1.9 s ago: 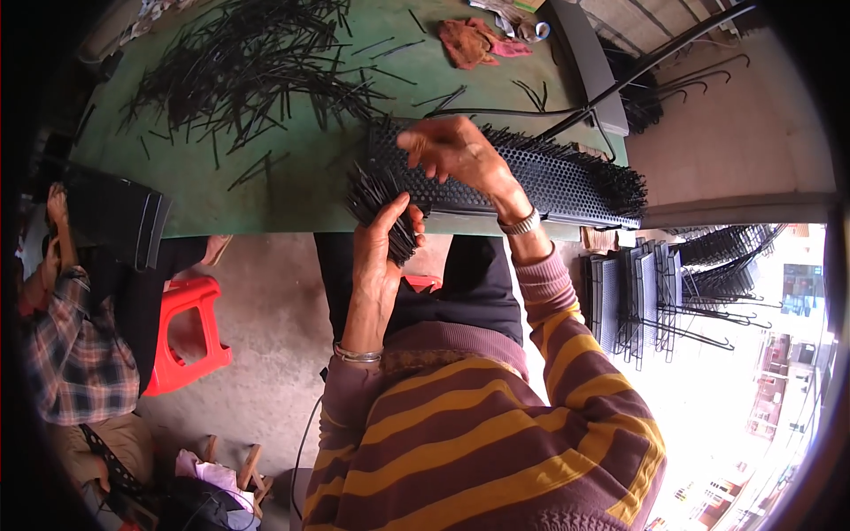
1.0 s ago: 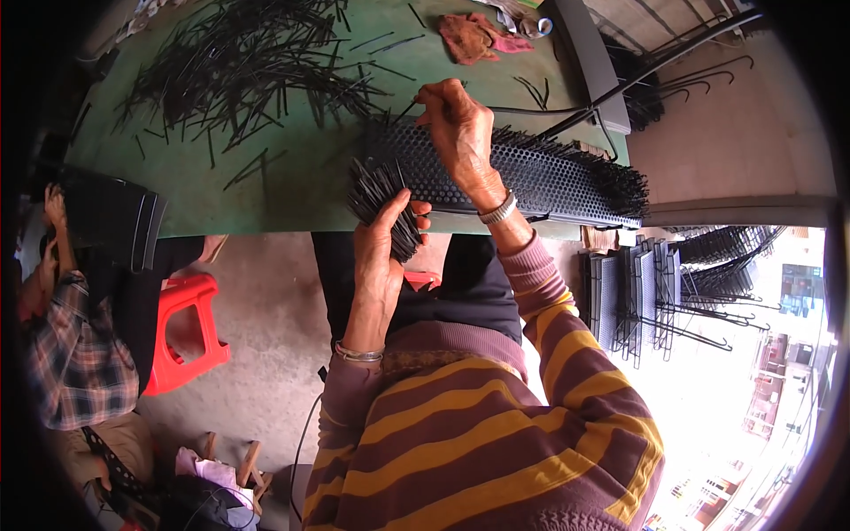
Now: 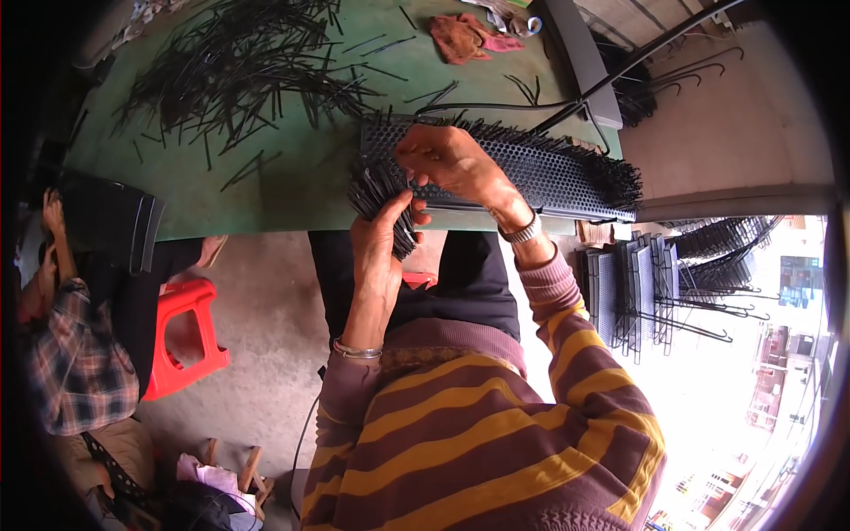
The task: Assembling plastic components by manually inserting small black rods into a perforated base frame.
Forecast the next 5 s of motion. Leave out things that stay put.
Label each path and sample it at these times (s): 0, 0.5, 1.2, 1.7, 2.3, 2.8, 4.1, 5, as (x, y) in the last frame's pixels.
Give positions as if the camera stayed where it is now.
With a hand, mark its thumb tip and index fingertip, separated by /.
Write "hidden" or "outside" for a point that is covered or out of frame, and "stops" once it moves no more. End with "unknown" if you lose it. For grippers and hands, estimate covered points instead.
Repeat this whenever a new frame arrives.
bundle of black plastic rods: (385, 206) (387, 207) (386, 206) (383, 208) (393, 204) (392, 206) (387, 207) (439, 262)
small black rod: (408, 181) (410, 107) (396, 113) hidden hidden hidden hidden hidden
small black rod: hidden hidden hidden hidden hidden (420, 185) (409, 119) hidden
left hand: (408, 188)/(405, 191) (402, 187)/(406, 189) (401, 189)/(405, 193) (392, 191)/(399, 198) (406, 190)/(412, 198) (412, 194)/(415, 191) (399, 189)/(407, 189) (442, 217)/(449, 220)
right hand: (405, 155)/(402, 155) (427, 89)/(427, 85) (405, 103)/(402, 96) (395, 118)/(396, 109) (410, 111)/(412, 109) (414, 169)/(413, 173) (420, 113)/(416, 108) (347, 185)/(323, 161)

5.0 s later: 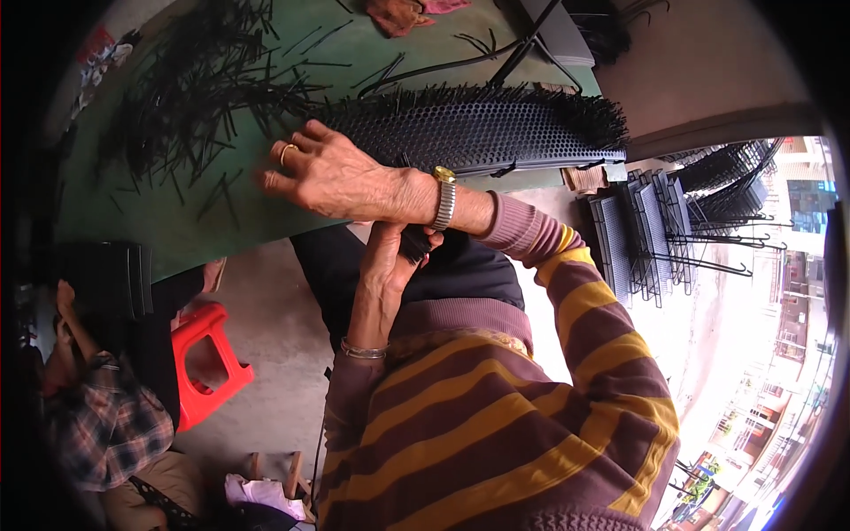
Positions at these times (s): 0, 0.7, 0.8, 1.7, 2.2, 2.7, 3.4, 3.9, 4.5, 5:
bundle of black plastic rods: (413, 242) (352, 191) (351, 191) (405, 251) (379, 203) (367, 203) (396, 209) (432, 181) (392, 211) (373, 231)
small black rod: hidden hidden hidden hidden (402, 173) (394, 96) hidden hidden hidden hidden
left hand: (405, 195)/(417, 196) (376, 240)/(376, 223) (377, 241)/(376, 223) (378, 206)/(386, 197) (400, 182)/(411, 185) (376, 178)/(384, 179) (417, 195)/(421, 199) (456, 187)/(443, 202) (430, 209)/(422, 206) (414, 218)/(406, 216)
right hand: (299, 188)/(269, 172) (298, 253)/(302, 245) (298, 253)/(303, 245) (308, 201)/(293, 191) (393, 160)/(391, 156) (405, 85)/(402, 80) (370, 84)/(372, 81) (345, 119)/(344, 105) (309, 112)/(305, 93) (291, 119)/(280, 97)

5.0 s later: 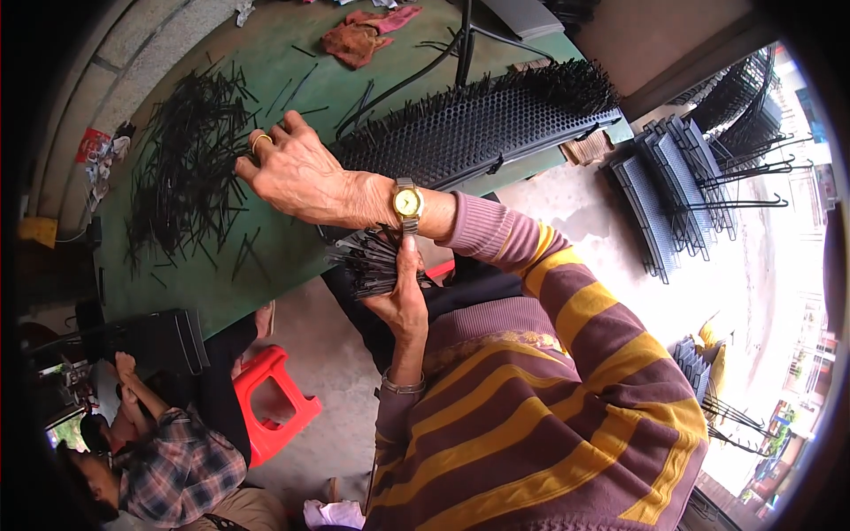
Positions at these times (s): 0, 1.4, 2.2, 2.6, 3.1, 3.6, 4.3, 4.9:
bundle of black plastic rods: (373, 262) (361, 251) (368, 242) (371, 242) (365, 243) (356, 248) (353, 237) (339, 210)
small black rod: hidden hidden (373, 165) (354, 131) (355, 132) hidden hidden hidden
left hand: (407, 241)/(401, 240) (377, 230)/(388, 232) (369, 216)/(378, 215) (374, 216)/(384, 221) (366, 220)/(379, 221) (356, 224)/(368, 228) (351, 213)/(362, 224) (330, 183)/(343, 182)
right hand: (276, 183)/(259, 168) (346, 182)/(352, 178) (386, 138)/(382, 131) (362, 115)/(359, 111) (361, 118)/(361, 115) (355, 124)/(355, 120) (357, 130)/(353, 123) (390, 171)/(359, 151)

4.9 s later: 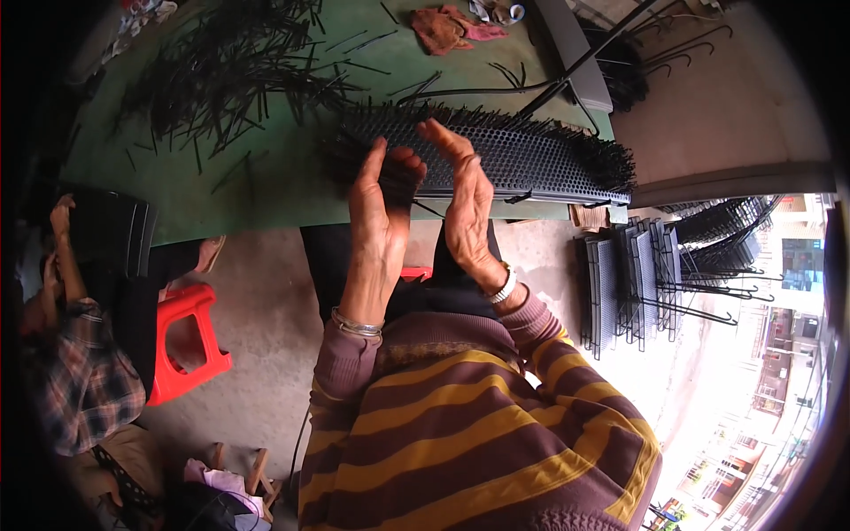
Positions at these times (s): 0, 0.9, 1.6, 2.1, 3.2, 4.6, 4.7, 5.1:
bundle of black plastic rods: (375, 170) (405, 204) (372, 211) (376, 215) (371, 216) (374, 221) stops
small black rod: hidden (427, 182) (401, 182) (368, 106) (357, 102) hidden hidden hidden
left hand: (380, 140)/(391, 146) (436, 185)/(435, 188) (395, 192)/(399, 192) (392, 194)/(403, 196) (387, 197)/(395, 202) (382, 200)/(390, 195) (384, 200)/(394, 196) (391, 202)/(402, 201)
right hand: (467, 158)/(437, 126) (430, 169)/(420, 167) (405, 163)/(401, 166) (385, 89)/(384, 87) (370, 91)/(363, 86) (386, 93)/(385, 88) (386, 95)/(384, 90) (377, 115)/(368, 104)

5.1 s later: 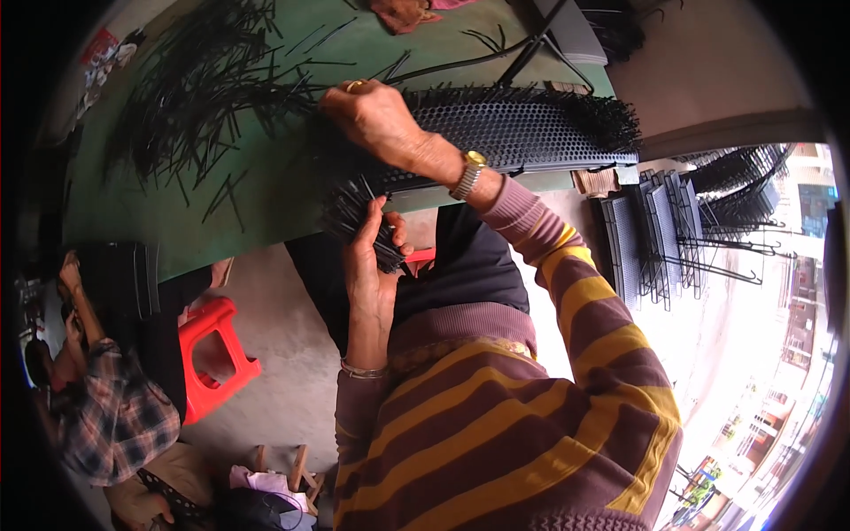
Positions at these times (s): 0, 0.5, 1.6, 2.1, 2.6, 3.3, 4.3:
bundle of black plastic rods: (364, 223) (365, 228) (406, 219) (383, 218) (373, 210) (382, 216) (382, 223)
small black rod: hidden hidden hidden hidden (401, 190) (356, 97) (339, 110)
left hand: (371, 202)/(385, 197) (375, 212)/(386, 210) (403, 224)/(418, 230) (401, 199)/(410, 203) (391, 192)/(398, 189) (389, 193)/(401, 187) (393, 200)/(403, 200)
right hand: (341, 113)/(329, 105) (322, 131)/(316, 104) (291, 234)/(269, 210) (393, 161)/(386, 150) (393, 164)/(383, 162) (374, 82)/(373, 79) (349, 94)/(349, 89)

